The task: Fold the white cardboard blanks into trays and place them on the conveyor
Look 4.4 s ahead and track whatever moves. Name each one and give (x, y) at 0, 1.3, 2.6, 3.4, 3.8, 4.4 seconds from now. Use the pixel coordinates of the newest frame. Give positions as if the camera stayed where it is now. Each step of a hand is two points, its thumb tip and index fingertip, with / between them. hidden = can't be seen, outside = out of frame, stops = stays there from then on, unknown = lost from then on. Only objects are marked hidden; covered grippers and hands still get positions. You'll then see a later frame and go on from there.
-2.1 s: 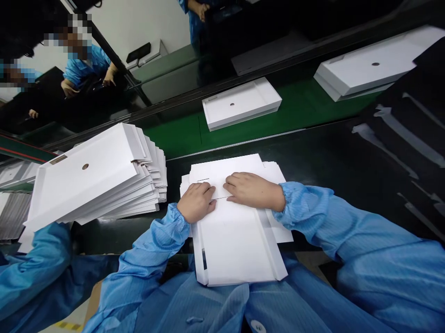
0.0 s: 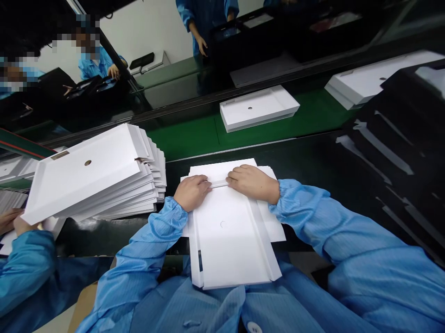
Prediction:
white cardboard tray blank: (227, 229) (233, 231) (226, 176) (86, 161) (94, 164) (99, 163)
white cardboard tray blank: (222, 170) (222, 170) (222, 170) (222, 170) (222, 170) (232, 203)
left hand: (211, 189)/(210, 184) (197, 194)/(205, 188) (194, 228)/(185, 206) (10, 200)/(28, 193) (25, 197)/(31, 196) (166, 214)/(169, 204)
right hand: (230, 183)/(231, 181) (240, 187)/(241, 189) (273, 183)/(272, 173) (247, 211)/(244, 205) stops

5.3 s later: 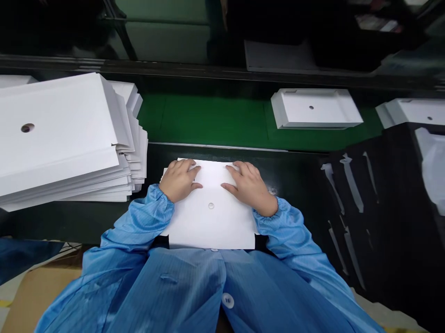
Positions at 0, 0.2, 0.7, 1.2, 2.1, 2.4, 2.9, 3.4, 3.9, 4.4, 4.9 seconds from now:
left hand: (200, 185)/(202, 169) (200, 183)/(200, 171) (208, 199)/(204, 187) (209, 199)/(207, 185) (208, 187)/(209, 188) (208, 186)/(209, 186) (204, 184)/(208, 184) (205, 181)/(209, 180) (208, 181)/(213, 168) (210, 180)/(214, 171) (209, 181)/(212, 174)
right hand: (224, 184)/(226, 167) (227, 182)/(229, 171) (226, 199)/(231, 187) (222, 200)/(223, 185) (228, 188)/(224, 189) (228, 187)/(224, 187) (227, 184)/(224, 186) (224, 182)/(223, 181) (224, 181)/(220, 171) (225, 180)/(220, 174) (235, 182)/(230, 176)

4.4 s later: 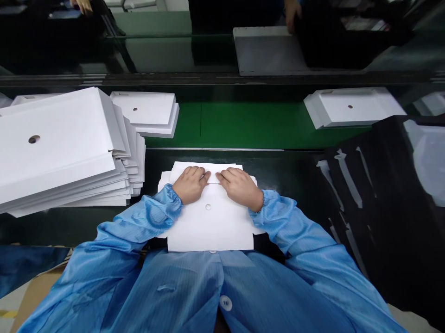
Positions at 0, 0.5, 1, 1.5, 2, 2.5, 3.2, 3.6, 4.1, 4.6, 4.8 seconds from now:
white cardboard tray blank: (209, 207) (209, 208) (210, 207) (208, 210) (206, 213) (206, 215) (207, 218) (207, 218) (208, 218) (209, 221) (206, 225)
left hand: (207, 182)/(210, 173) (206, 183)/(208, 176) (206, 182)/(209, 175) (205, 183)/(203, 183) (204, 186)/(199, 187) (204, 188)/(200, 187) (207, 191)/(205, 192) (202, 192)/(204, 188) (205, 192)/(204, 192) (186, 194)/(189, 188) (183, 195)/(187, 189)
right hand: (221, 181)/(217, 175) (231, 183)/(226, 177) (233, 181)/(228, 176) (235, 184)/(237, 185) (243, 188)/(245, 186) (243, 190)/(246, 192) (212, 195)/(213, 190) (209, 192)/(207, 192) (211, 193)/(212, 192) (209, 195)/(210, 193) (195, 197)/(200, 193)

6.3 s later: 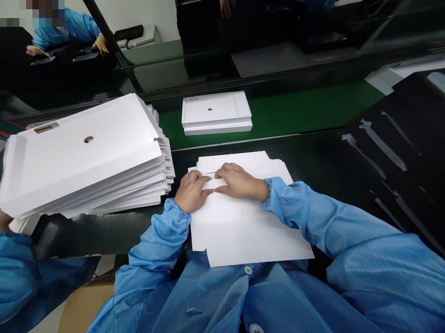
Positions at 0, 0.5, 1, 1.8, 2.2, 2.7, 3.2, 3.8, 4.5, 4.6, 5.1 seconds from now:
white cardboard tray blank: (245, 216) (241, 214) (241, 212) (242, 211) (244, 211) (246, 209) (244, 204) (246, 204) (238, 192) (232, 195) (236, 205)
left hand: (211, 189)/(210, 178) (212, 187)/(213, 178) (212, 187)/(213, 181) (211, 185)/(212, 185) (210, 185)/(213, 184) (208, 184)/(215, 182) (205, 184)/(213, 182) (207, 180)/(209, 174) (199, 163)/(198, 146) (202, 160)/(202, 143) (210, 167)/(211, 153)
right hand: (216, 189)/(216, 179) (216, 187)/(214, 177) (216, 187)/(214, 181) (216, 184)/(218, 188) (220, 185)/(221, 186) (235, 181)/(234, 180) (271, 172)/(268, 173) (282, 172)/(275, 175) (289, 208)/(284, 208) (278, 216)/(279, 218) (246, 160)/(252, 168)

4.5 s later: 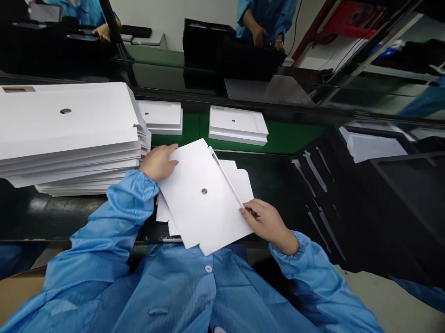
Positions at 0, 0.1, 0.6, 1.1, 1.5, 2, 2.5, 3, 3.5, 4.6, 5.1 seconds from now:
white cardboard tray blank: (204, 192) (199, 194) (202, 205) (198, 206) (198, 206) (198, 205) (198, 206) (200, 206) (199, 213) stops
left hand: (176, 161)/(178, 146) (179, 159)/(182, 145) (184, 167)/(188, 155) (183, 168)/(187, 157) (183, 170)/(187, 158) (183, 169)/(188, 158) (184, 170)/(188, 158) (181, 173)/(185, 163) (177, 178)/(185, 177) (191, 180)/(195, 178) (192, 178)/(194, 168)
right hand: (242, 210)/(240, 211) (233, 217)/(235, 219) (217, 166)/(222, 174) (215, 166)/(217, 175) (215, 166)/(219, 176) (215, 166)/(218, 176) (215, 167)/(218, 176) (212, 169)/(213, 156) (213, 178)/(209, 173) (204, 178)/(201, 180) (202, 178)/(201, 169)

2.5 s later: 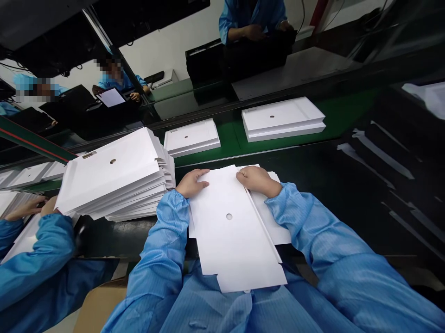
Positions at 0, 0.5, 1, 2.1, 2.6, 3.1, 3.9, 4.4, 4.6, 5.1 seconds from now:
white cardboard tray blank: (229, 216) (231, 217) (231, 224) (232, 227) (231, 225) (232, 222) (235, 222) (238, 211) (246, 197) (234, 213)
left hand: (208, 183)/(210, 170) (206, 186)/(208, 176) (203, 192)/(210, 190) (217, 192)/(221, 189) (218, 189)/(218, 178) (218, 186)/(218, 181) (218, 185)/(220, 183) (213, 183)/(203, 166) (211, 197)/(203, 173) (207, 192)/(208, 185)
right hand: (239, 174)/(244, 183) (235, 177)/(234, 163) (238, 186)/(233, 181) (228, 187)/(227, 189) (227, 188)/(224, 178) (228, 184)/(227, 182) (233, 183)/(238, 182) (254, 173)/(254, 172) (281, 172)/(280, 171) (265, 189)/(264, 176)

